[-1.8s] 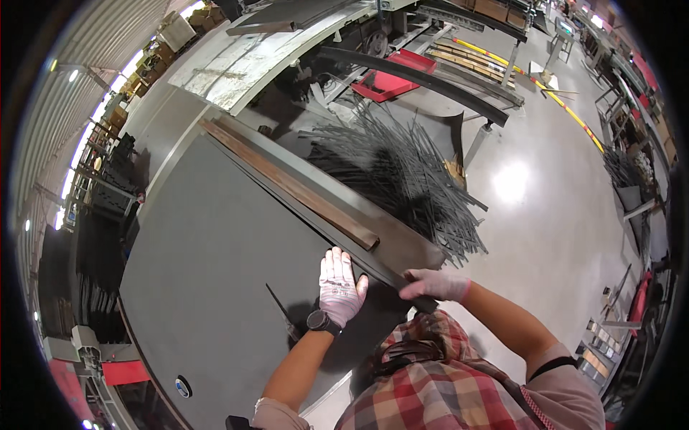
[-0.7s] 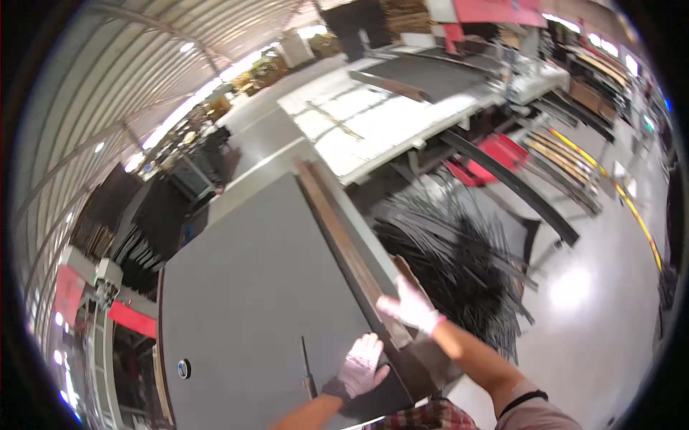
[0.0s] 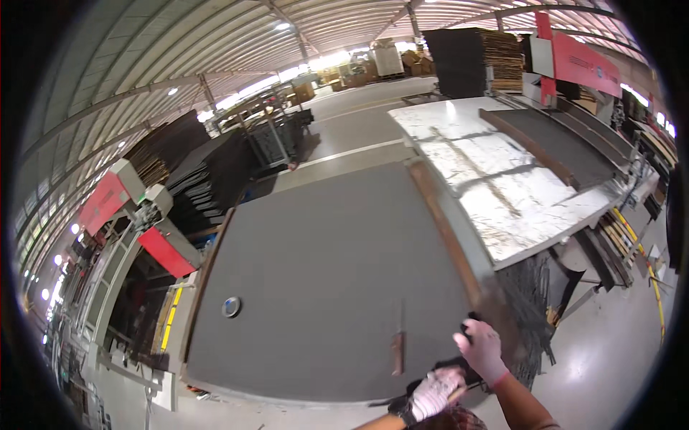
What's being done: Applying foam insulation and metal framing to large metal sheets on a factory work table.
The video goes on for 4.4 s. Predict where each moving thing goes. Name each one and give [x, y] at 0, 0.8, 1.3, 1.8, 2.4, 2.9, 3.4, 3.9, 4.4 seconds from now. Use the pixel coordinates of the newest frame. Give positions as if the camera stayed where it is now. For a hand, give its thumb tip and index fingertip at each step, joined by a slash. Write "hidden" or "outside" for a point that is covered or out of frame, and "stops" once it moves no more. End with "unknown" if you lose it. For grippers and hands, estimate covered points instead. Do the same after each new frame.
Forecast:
long-bladed knife: [399, 335] [204, 364] [197, 380] [201, 374] hidden hidden hidden hidden hidden
left hand: [460, 392]/[459, 381] [215, 427]/[216, 426] outside [163, 359]/[164, 360] [190, 313]/[193, 318] [206, 256]/[206, 261] [235, 228]/[234, 232] [285, 182]/[284, 183] [304, 198]/[306, 199]
right hand: [452, 345]/[464, 325] [195, 367]/[197, 366] [194, 383]/[201, 386] [196, 388]/[209, 382] [190, 270]/[193, 270] [233, 254]/[235, 256] [259, 191]/[261, 192] [305, 245]/[303, 251] [336, 274]/[334, 286]

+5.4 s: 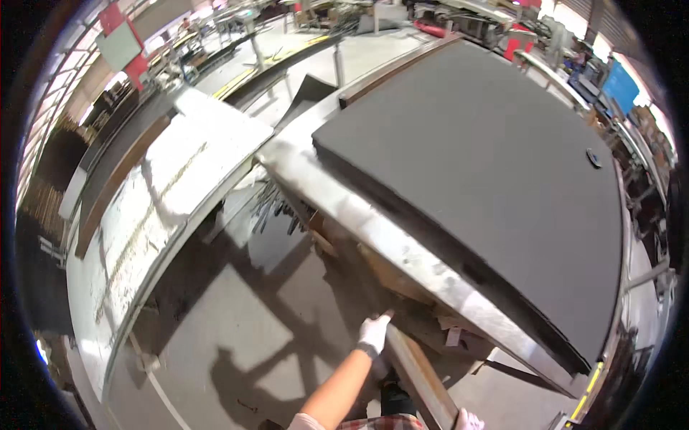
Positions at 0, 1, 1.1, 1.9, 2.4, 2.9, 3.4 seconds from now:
long rusty metal bar: [396, 344] [423, 330] [422, 338] [431, 336] [443, 311] [452, 320] [448, 298]
left hand: [389, 310]/[382, 320] [303, 157]/[284, 171] [282, 136]/[266, 144] [246, 150]/[249, 136] [258, 128]/[257, 124] [289, 125]/[284, 128] [271, 111]/[259, 104]
right hand: [441, 429]/[458, 413] [588, 385]/[591, 396] [581, 399]/[572, 406] [596, 386]/[586, 394] [598, 373]/[591, 377] [596, 385]/[590, 390] [605, 356]/[597, 363]

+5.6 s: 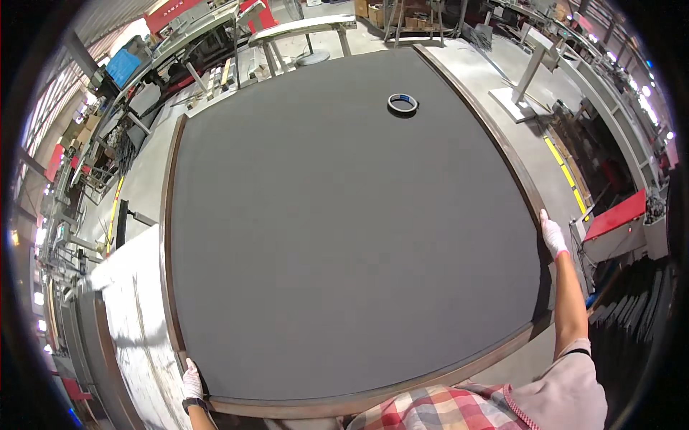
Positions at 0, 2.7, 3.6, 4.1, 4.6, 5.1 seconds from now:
rusty metal bar: [167, 242] [161, 331] stops
rusty metal bar: [497, 138] [457, 180] stops
long rusty metal bar: [393, 395] [383, 343] [441, 392] [498, 415] hidden hidden
left hand: [192, 363]/[205, 367] [186, 387]/[184, 382] outside outside [483, 376]/[476, 370] [590, 356]/[588, 352]
right hand: [543, 209]/[544, 224] [580, 214]/[576, 218] [599, 275]/[593, 275] [609, 390]/[606, 385] [523, 391]/[519, 381] [609, 353]/[606, 351]

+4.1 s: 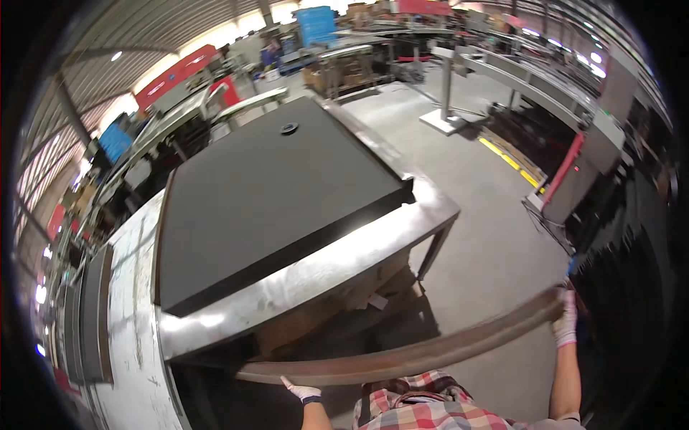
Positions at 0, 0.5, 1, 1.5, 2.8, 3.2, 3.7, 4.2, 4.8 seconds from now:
stack of paper labels: hidden hidden hidden hidden [374, 90] [329, 85] [302, 92] [298, 100] [299, 100]
left hand: [279, 378]/[289, 368] [382, 304]/[373, 298] [509, 261]/[509, 262] [495, 175]/[493, 179] [370, 92]/[369, 94] [332, 78]/[322, 87] [300, 93]/[299, 101] [300, 100]/[298, 108] [305, 99]/[302, 106]
right hand: [571, 293]/[562, 289] [406, 297]/[405, 292] [526, 243]/[522, 243] [499, 184]/[498, 186] [376, 87]/[372, 91] [329, 82]/[328, 86] [299, 88]/[299, 94] [293, 99]/[293, 106] [293, 102]/[297, 106]

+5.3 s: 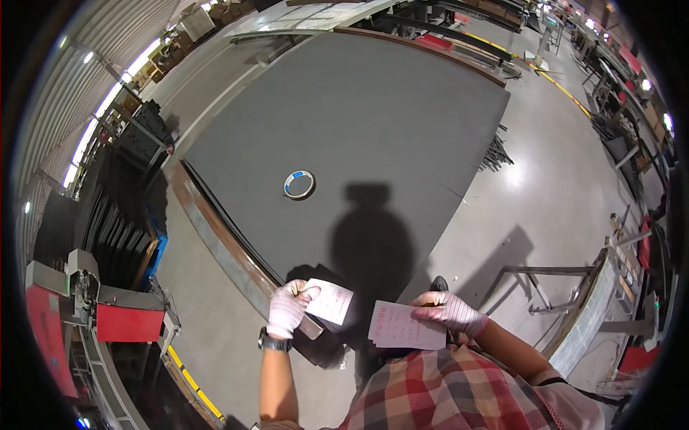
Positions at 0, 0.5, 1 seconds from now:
stack of paper labels: [407, 326] [414, 323] [411, 310]
left hand: [317, 289]/[310, 296] [318, 274]/[295, 261] [369, 290]/[366, 275]
right hand: [415, 314]/[411, 314] [421, 304]/[422, 307] [418, 297]/[414, 297]

